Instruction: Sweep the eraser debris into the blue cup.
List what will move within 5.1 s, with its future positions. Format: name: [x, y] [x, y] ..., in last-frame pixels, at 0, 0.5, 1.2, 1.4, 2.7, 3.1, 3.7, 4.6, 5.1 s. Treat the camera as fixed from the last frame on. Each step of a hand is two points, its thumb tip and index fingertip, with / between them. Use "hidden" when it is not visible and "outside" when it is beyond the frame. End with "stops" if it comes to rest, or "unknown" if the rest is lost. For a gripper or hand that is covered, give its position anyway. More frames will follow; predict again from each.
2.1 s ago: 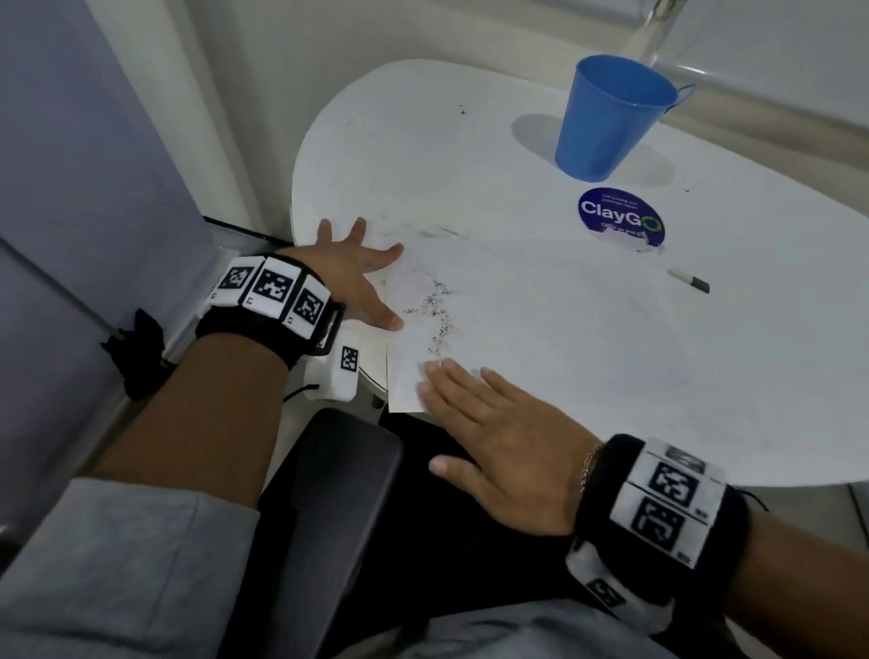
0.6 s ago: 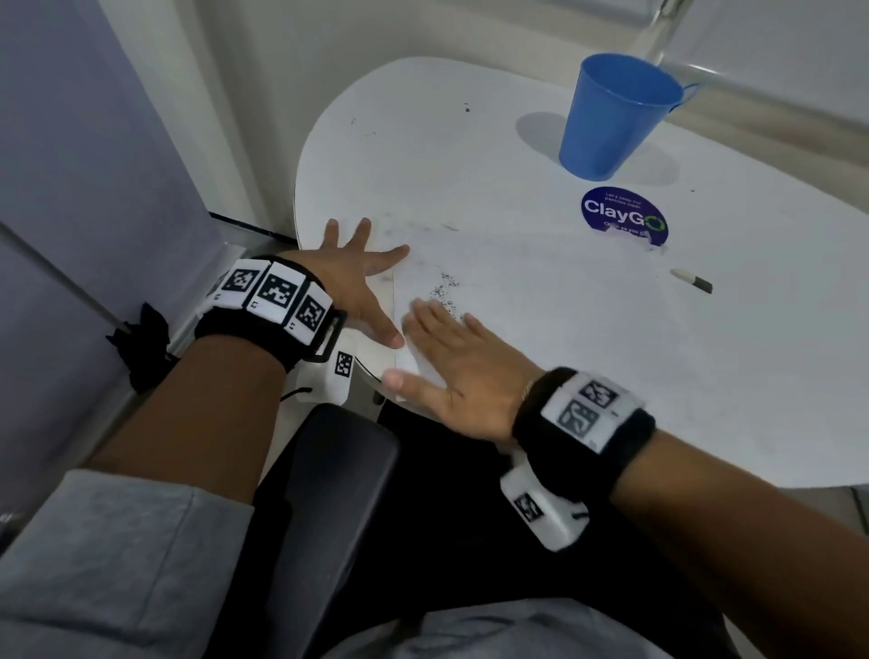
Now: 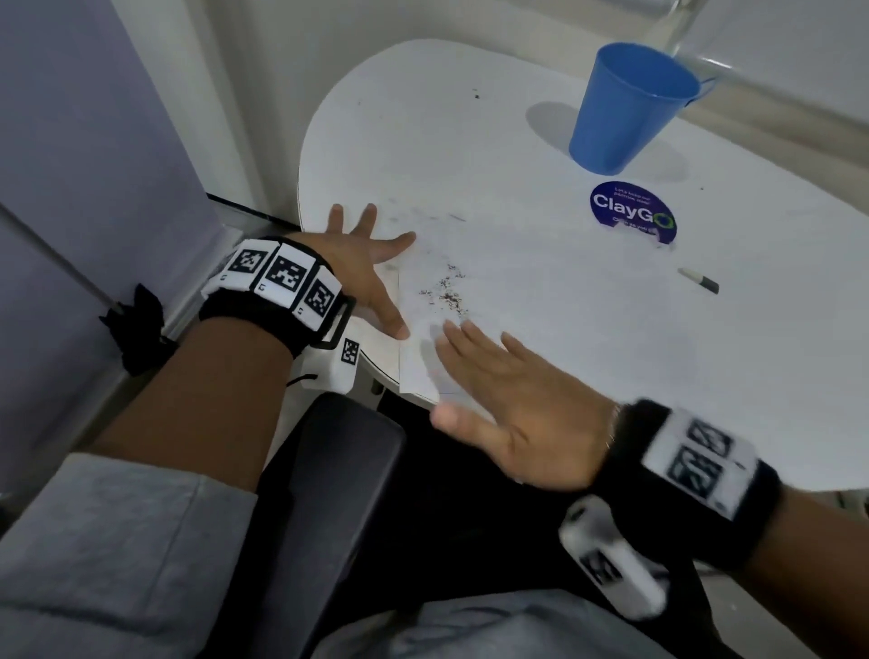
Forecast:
blue cup: [627, 109] [627, 109] [627, 109] [627, 109] [627, 109] [632, 107] [501, 86] [218, 306] [248, 357]
dark eraser debris: [448, 292] [448, 292] [448, 292] [453, 271] hidden hidden [395, 283] stops
left hand: [410, 342]/[409, 234] [410, 342]/[409, 233] [405, 342]/[409, 232] [403, 334]/[407, 231] [494, 263]/[523, 249] [578, 175]/[584, 128] [490, 150]/[468, 84] [222, 367]/[139, 325] [242, 422]/[182, 384]
right hand: [440, 416]/[433, 339] [436, 411]/[456, 335] [450, 333]/[480, 289] [378, 337]/[424, 290] [530, 299]/[501, 272] [625, 122]/[658, 84] [502, 133]/[552, 137] [412, 339]/[439, 270] [376, 314]/[421, 258]

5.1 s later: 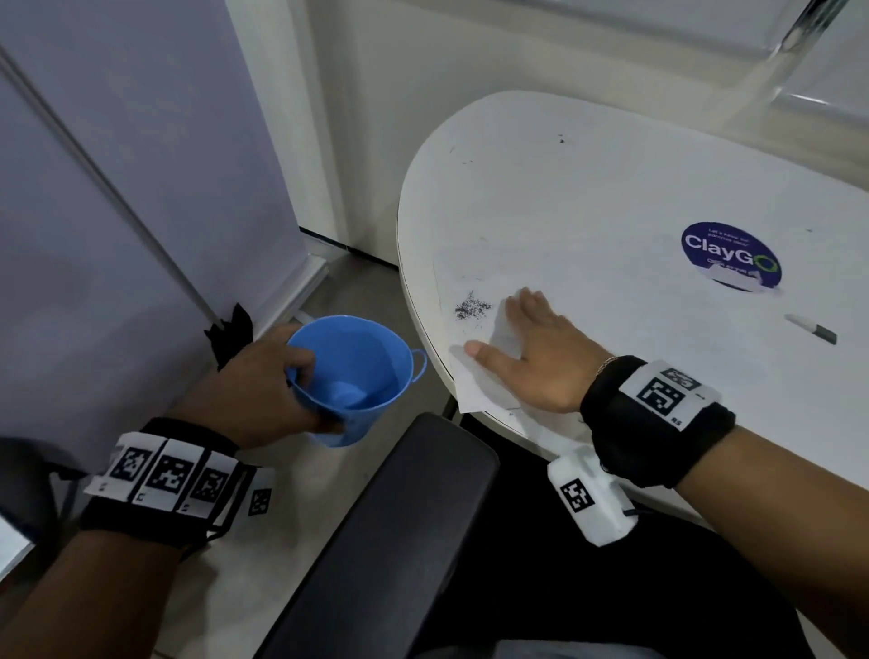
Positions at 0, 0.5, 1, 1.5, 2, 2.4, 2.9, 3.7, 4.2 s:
blue cup: [349, 376] [384, 369] [404, 380] [320, 370] [405, 190] [489, 184] stops
white sheet of paper: [625, 349] [625, 349] [647, 342] [656, 346] [665, 341] stops
dark eraser debris: [471, 307] [471, 307] [511, 316] [522, 321] [526, 315] [526, 315] [526, 315] hidden hidden
left hand: [340, 436]/[295, 396] [378, 431]/[343, 406] [394, 432]/[353, 415] [326, 428]/[273, 402] [410, 226]/[350, 212] [496, 214]/[456, 191] [509, 332]/[511, 300] [433, 287]/[489, 277] [427, 290]/[483, 286]
right hand: [471, 344]/[510, 293] [466, 360]/[487, 300] [485, 339]/[533, 282] [506, 363]/[553, 303] [506, 359]/[554, 298] [510, 351]/[557, 292] [535, 370]/[566, 312] [448, 369]/[501, 288] [420, 394]/[472, 304]

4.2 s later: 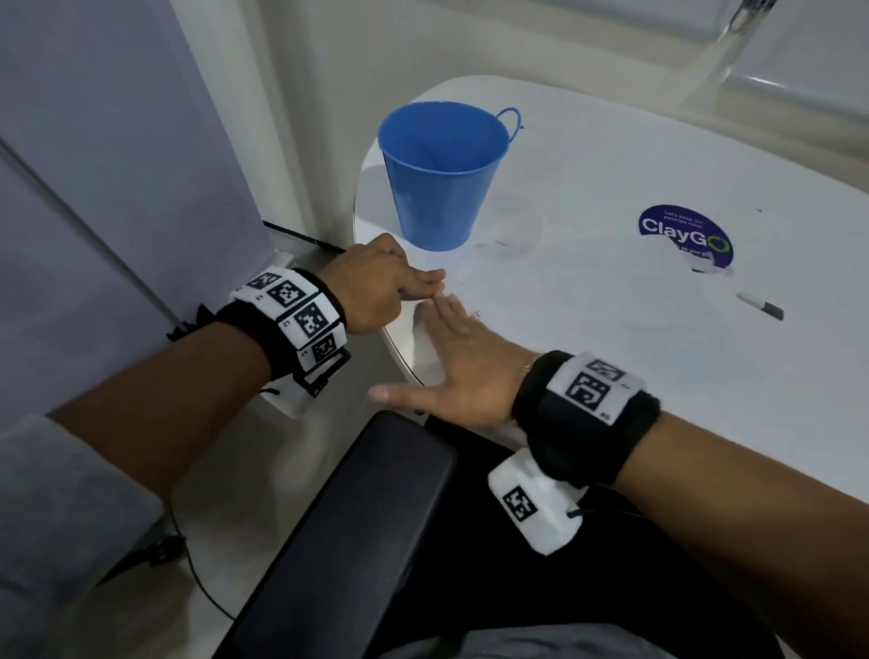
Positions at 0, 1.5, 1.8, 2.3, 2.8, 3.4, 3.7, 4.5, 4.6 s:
dark eraser debris: hidden [443, 331] [448, 337] [441, 335] [435, 333] [444, 338] [428, 332] [427, 343] [427, 343]
left hand: [386, 284]/[443, 277] [385, 284]/[433, 288] [395, 268]/[440, 258] [384, 279]/[441, 262] [381, 276]/[441, 263] [459, 282]/[439, 264] stops
right hand: [375, 392]/[430, 296] [398, 337]/[442, 261] [448, 315]/[490, 253] [408, 324]/[440, 281] [397, 397]/[449, 321] [454, 373]/[497, 310] [414, 399]/[451, 320] [422, 426]/[438, 325] [465, 440]/[488, 342]

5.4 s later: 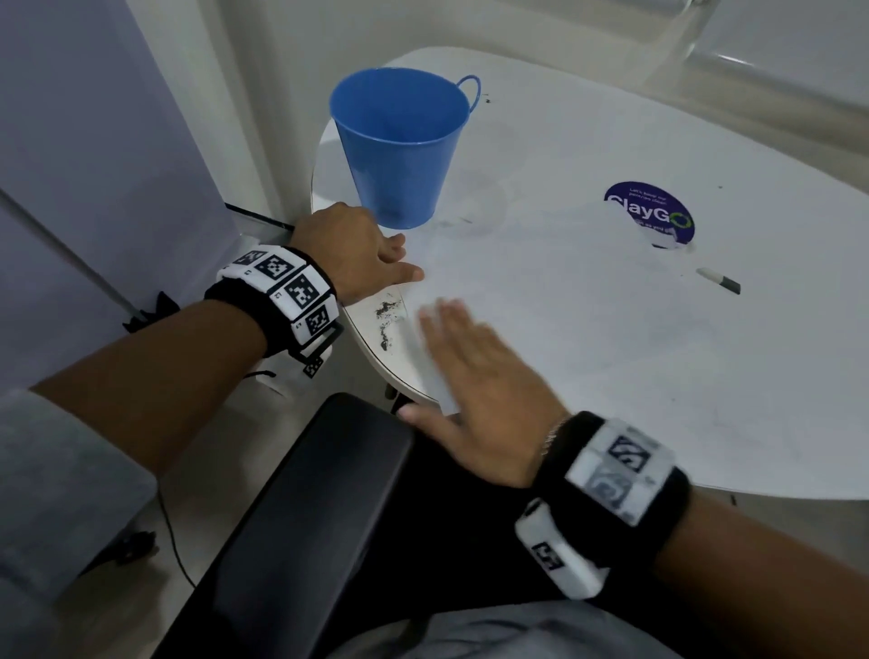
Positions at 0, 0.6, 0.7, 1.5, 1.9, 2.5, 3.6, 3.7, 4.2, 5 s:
blue cup: [399, 145] [399, 145] [399, 145] [399, 145] [399, 145] [399, 145] [261, 336] [261, 353] [323, 380] [343, 367]
white sheet of paper: [557, 304] [557, 304] [557, 304] [557, 304] [557, 304] [623, 320] stops
dark eraser debris: [387, 323] [387, 323] [387, 323] [387, 323] [387, 323] [387, 323] [387, 323] [383, 314] [378, 326] [369, 348]
left hand: [424, 262]/[402, 248] [425, 263]/[401, 250] [424, 264]/[400, 251] [426, 264]/[402, 249] [427, 262]/[403, 245] [402, 170]/[371, 154] [269, 394]/[209, 381] [259, 421]/[213, 405] [308, 420]/[307, 415] [321, 404]/[325, 399]
right hand: [409, 405]/[427, 305] [456, 340]/[504, 294] [397, 385]/[421, 317] [418, 390]/[441, 316] [375, 397]/[399, 314] [486, 322]/[523, 288] [359, 344]/[395, 276] [363, 336]/[394, 279] [324, 350]/[339, 291] [353, 278]/[328, 287]

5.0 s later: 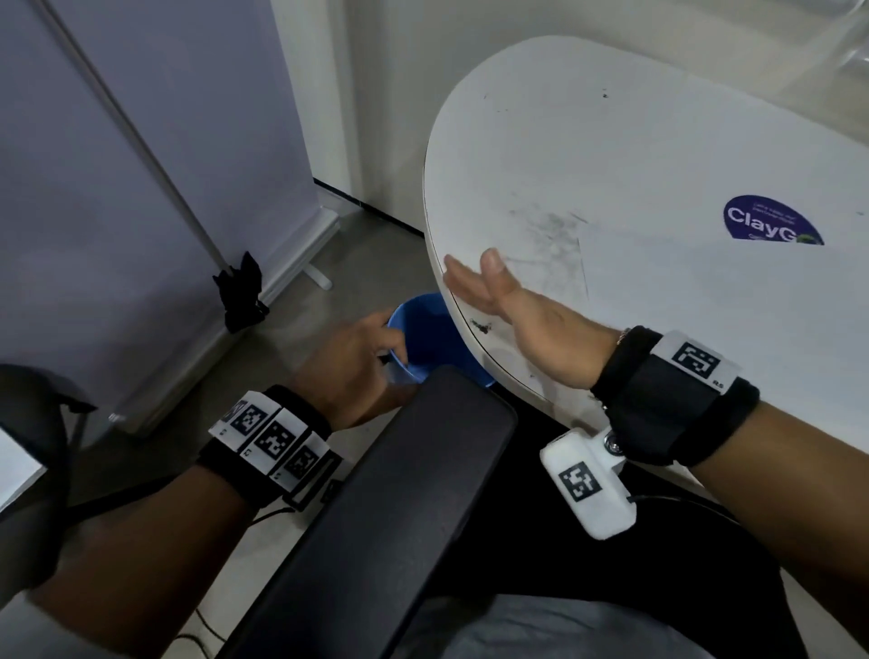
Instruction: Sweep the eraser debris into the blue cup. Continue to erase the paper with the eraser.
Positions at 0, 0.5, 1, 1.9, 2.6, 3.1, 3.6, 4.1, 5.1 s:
blue cup: [437, 344] [440, 349] [427, 353] [423, 357] [380, 358] [391, 227] [695, 153] [797, 133] [785, 141]
white sheet of paper: [744, 342] [744, 342] [744, 342] [744, 342] [744, 342] [744, 342] [744, 342] [744, 342] [761, 357]
left hand: [419, 375]/[418, 371] [430, 401]/[426, 378] [439, 400]/[415, 376] [423, 406]/[421, 371] [377, 411]/[348, 389] [392, 302]/[344, 259] [716, 167]/[678, 148] [805, 151]/[774, 134] [759, 348]/[738, 290]
right hand: [493, 255]/[444, 263] [467, 324]/[457, 289] [443, 356]/[437, 304] [400, 378]/[418, 321] [417, 334]/[411, 339] [382, 187]/[364, 197] [790, 166]/[793, 140] outside outside

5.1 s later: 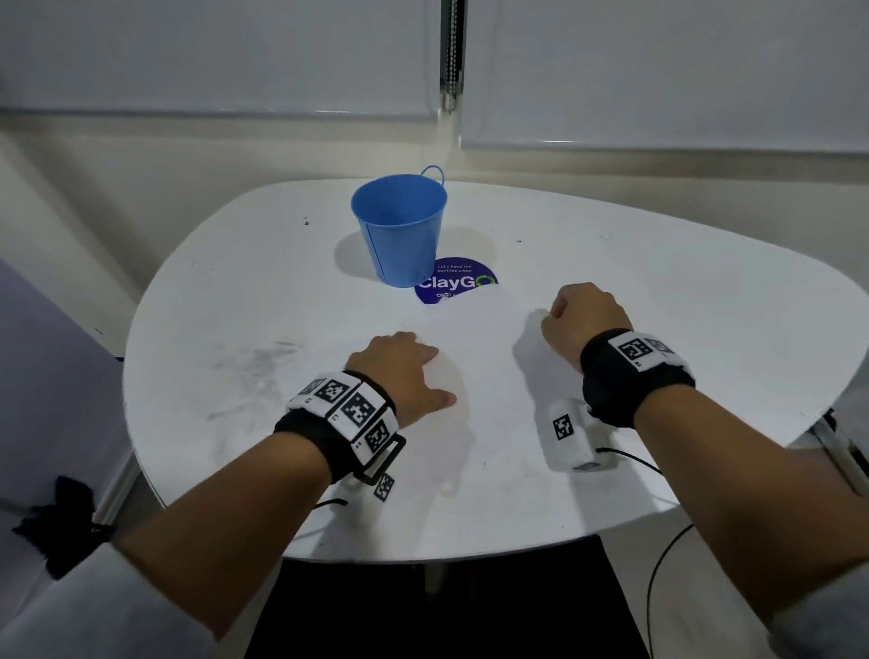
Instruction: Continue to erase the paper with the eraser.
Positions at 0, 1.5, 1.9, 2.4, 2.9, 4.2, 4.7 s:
white sheet of paper: [455, 401] [436, 444] stops
small white eraser with dark sleeve: hidden [428, 431] [433, 403] [415, 451] [423, 429] [435, 402] [418, 429]
left hand: [455, 392]/[435, 345] [372, 411]/[391, 370] [380, 447]/[394, 368] [382, 445]/[395, 364] [382, 441]/[395, 361] stops
right hand: [551, 320]/[552, 324] [423, 431]/[434, 437] [433, 402]/[433, 408] [420, 454]/[421, 457] [429, 428]/[431, 434] [439, 395]/[435, 405] [421, 427]/[414, 430]

